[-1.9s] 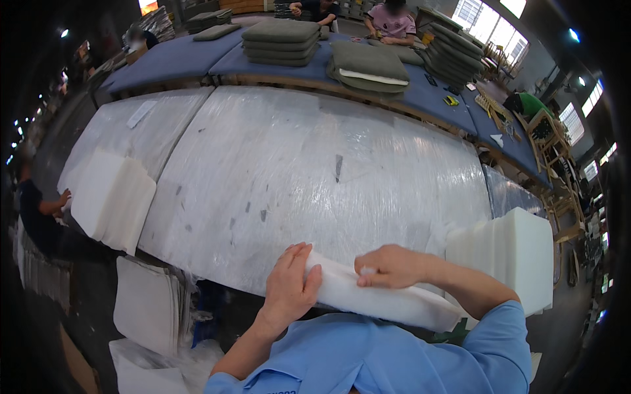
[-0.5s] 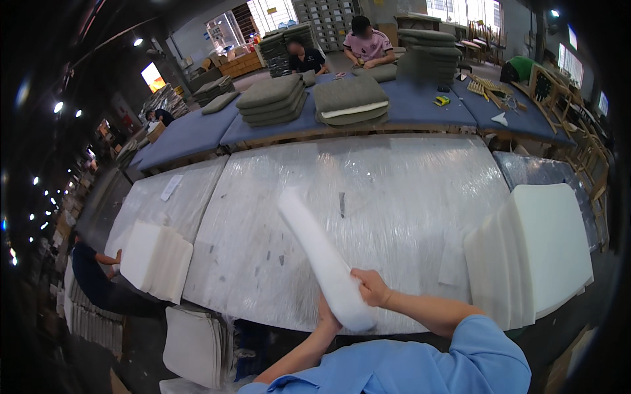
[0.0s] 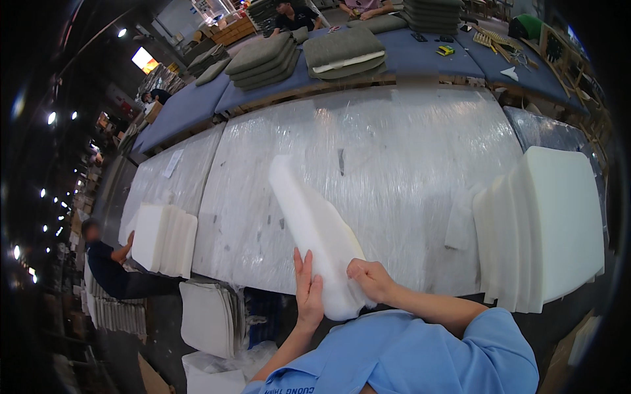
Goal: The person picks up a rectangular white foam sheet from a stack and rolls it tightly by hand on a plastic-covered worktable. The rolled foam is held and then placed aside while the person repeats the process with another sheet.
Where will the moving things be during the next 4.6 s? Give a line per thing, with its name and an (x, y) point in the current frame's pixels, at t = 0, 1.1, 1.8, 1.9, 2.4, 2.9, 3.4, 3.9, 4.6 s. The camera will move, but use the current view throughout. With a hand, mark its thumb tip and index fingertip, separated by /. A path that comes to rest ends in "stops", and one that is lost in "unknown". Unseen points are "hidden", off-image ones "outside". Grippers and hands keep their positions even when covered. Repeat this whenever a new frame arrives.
white foam sheet: (320, 241) (319, 237) (322, 239) (320, 241) (324, 243) (340, 248) (343, 242) (356, 254) (357, 218)
left hand: (317, 277)/(308, 253) (333, 288)/(328, 262) (326, 284)/(325, 266) (321, 285)/(322, 267) (323, 282)/(323, 262) (336, 271)/(335, 250) (358, 291)/(355, 256) (357, 286)/(354, 251) (329, 225)/(327, 226)
right hand: (345, 275)/(347, 275) (336, 271)/(336, 280) (326, 273)/(328, 280) (323, 270)/(325, 277) (335, 262)/(337, 255) (362, 283)/(362, 276) (358, 275)/(356, 282) (362, 258)/(359, 260) (370, 213)/(362, 209)

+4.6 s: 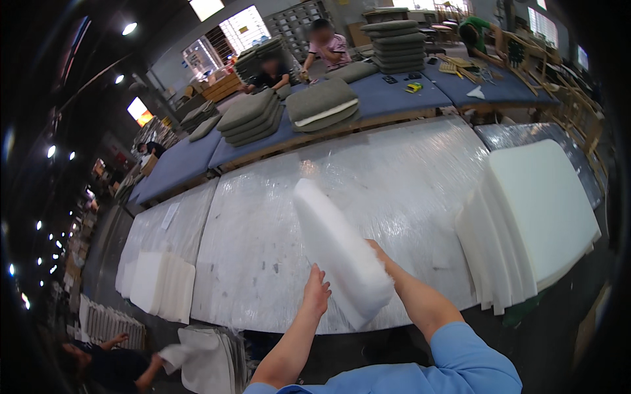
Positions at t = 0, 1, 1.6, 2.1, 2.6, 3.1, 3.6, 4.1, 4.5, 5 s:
white foam sheet: (342, 254) (312, 278) (312, 277) (310, 271) (313, 283) (314, 282) (314, 285) (315, 278) (316, 267) (303, 253)
left hand: (316, 262)/(316, 265) (292, 250)/(277, 234) (295, 252)/(281, 235) (277, 236)/(269, 225) (285, 237)/(272, 217) (279, 226)/(275, 220) (276, 227)/(272, 220) (264, 223)/(268, 217) (297, 245)/(304, 243) (326, 281)/(317, 266)
right hand: (353, 247)/(346, 245) (295, 244)/(301, 256) (288, 237)/(294, 248) (294, 217)/(296, 230) (284, 228)/(288, 243) (283, 213)/(285, 226) (304, 236)/(306, 244) (307, 238)/(312, 242) (304, 232)/(299, 232) (329, 252)/(326, 254)

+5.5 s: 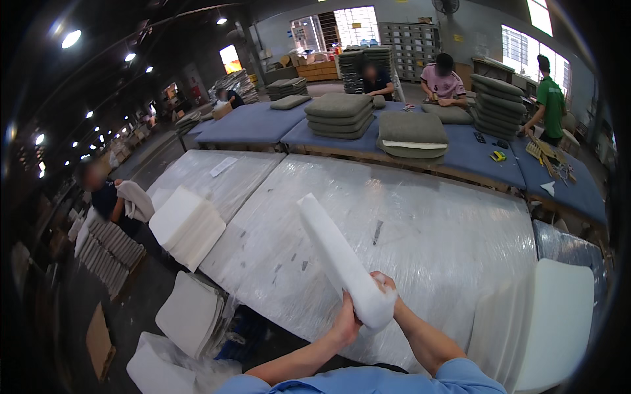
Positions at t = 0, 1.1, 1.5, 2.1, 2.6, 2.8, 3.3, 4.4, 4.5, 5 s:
white foam sheet: (345, 264) (359, 297) (357, 300) (359, 300) (360, 298) (358, 295) (362, 298) (355, 310) (354, 304) (352, 300)
left hand: (349, 292)/(355, 285) (321, 256)/(332, 242) (327, 250)/(335, 246) (335, 246)/(336, 253) (317, 231)/(320, 224) (321, 267)/(322, 251) (338, 274)/(335, 255) (329, 279)/(330, 248) (331, 277)/(328, 243) (334, 276)/(325, 233)
right hand: (367, 279)/(362, 281) (375, 276)/(378, 280) (331, 263)/(350, 267) (332, 256)/(346, 267) (336, 250)/(339, 266) (338, 246)/(338, 265) (325, 237)/(328, 254) (345, 263)/(343, 271) (339, 249)/(334, 256) (329, 249)/(328, 261)

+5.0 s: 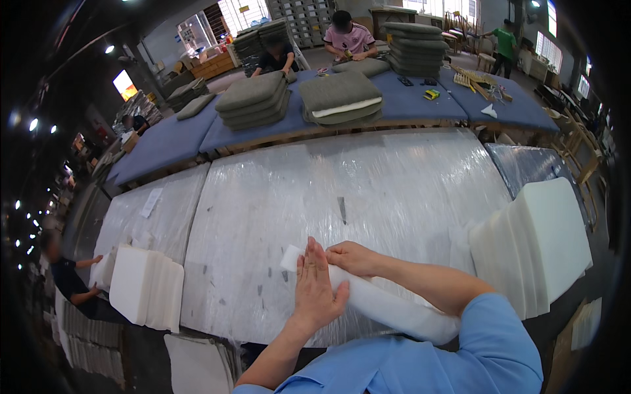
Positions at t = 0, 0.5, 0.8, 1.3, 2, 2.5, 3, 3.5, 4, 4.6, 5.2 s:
white foam sheet: (375, 299) (372, 302) (376, 297) (375, 300) (381, 299) (382, 300) (383, 294) (381, 290) (393, 290) (386, 298) (380, 307)
left hand: (343, 283)/(316, 244) (341, 289)/(318, 250) (345, 283)/(319, 243) (344, 288)/(315, 247) (348, 275)/(345, 268) (350, 264)/(344, 267) (326, 252)/(328, 234) (358, 282)/(329, 243) (394, 295)/(397, 264) (389, 288)/(382, 288) (384, 285)/(379, 282)
right hand: (321, 255)/(323, 266) (343, 261)/(341, 264) (331, 245)/(323, 253) (345, 262)/(347, 267) (361, 279)/(376, 272) (359, 273)/(365, 286) (351, 264)/(356, 274) (336, 254)/(341, 262) (353, 261)/(357, 271) (398, 297)/(407, 291) (388, 293)/(390, 297)

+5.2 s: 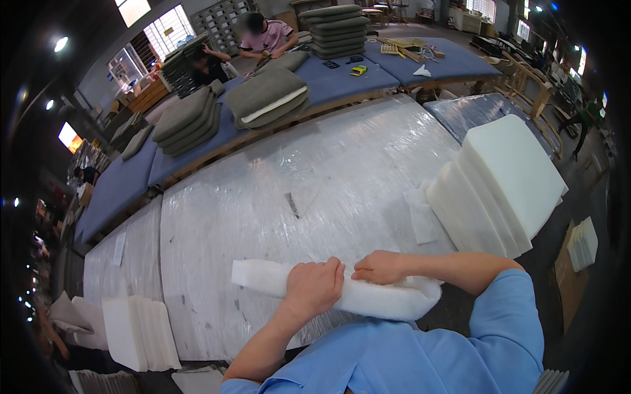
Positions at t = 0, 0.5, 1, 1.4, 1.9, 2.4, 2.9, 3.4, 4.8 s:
white foam sheet: (345, 291) (347, 285) (354, 275) (345, 275) (368, 267) (367, 263) (349, 278) (346, 280) (340, 284)
left hand: (339, 268)/(336, 267) (335, 262)/(332, 232) (392, 286)/(380, 265) (397, 279)/(394, 260) (406, 276)/(397, 247) (412, 279)/(393, 237) (401, 288)/(379, 251) (403, 294)/(385, 255) (405, 302)/(380, 264)
right hand: (350, 275)/(355, 278) (365, 259)/(368, 262) (415, 292)/(422, 267) (393, 263)/(397, 270) (418, 244)/(411, 237) (397, 272)/(388, 271) (369, 281)/(369, 288) (362, 262)/(351, 260) (361, 283)/(362, 287)

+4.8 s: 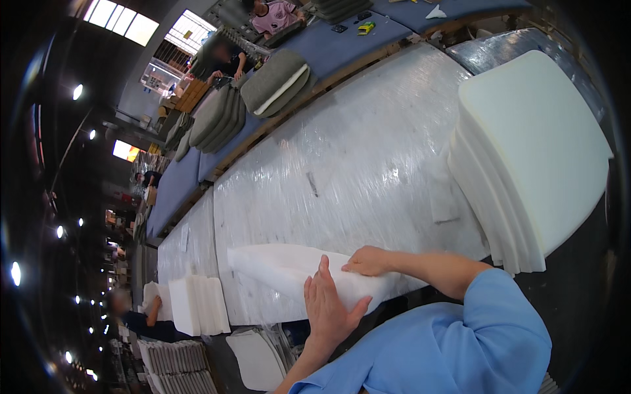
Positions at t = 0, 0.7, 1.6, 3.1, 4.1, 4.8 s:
white foam sheet: (308, 272) (307, 273) (299, 284) (318, 274) (310, 276) (306, 277)
left hand: (367, 299)/(323, 263) (365, 304)/(323, 267) (368, 310)/(328, 278) (361, 311)/(322, 279) (361, 304)/(318, 273) (287, 286)/(257, 277)
right hand: (343, 269)/(352, 271) (347, 274)/(357, 272) (299, 263)/(300, 260) (396, 230)/(394, 227) (348, 280)/(347, 277) (338, 264)/(331, 265)

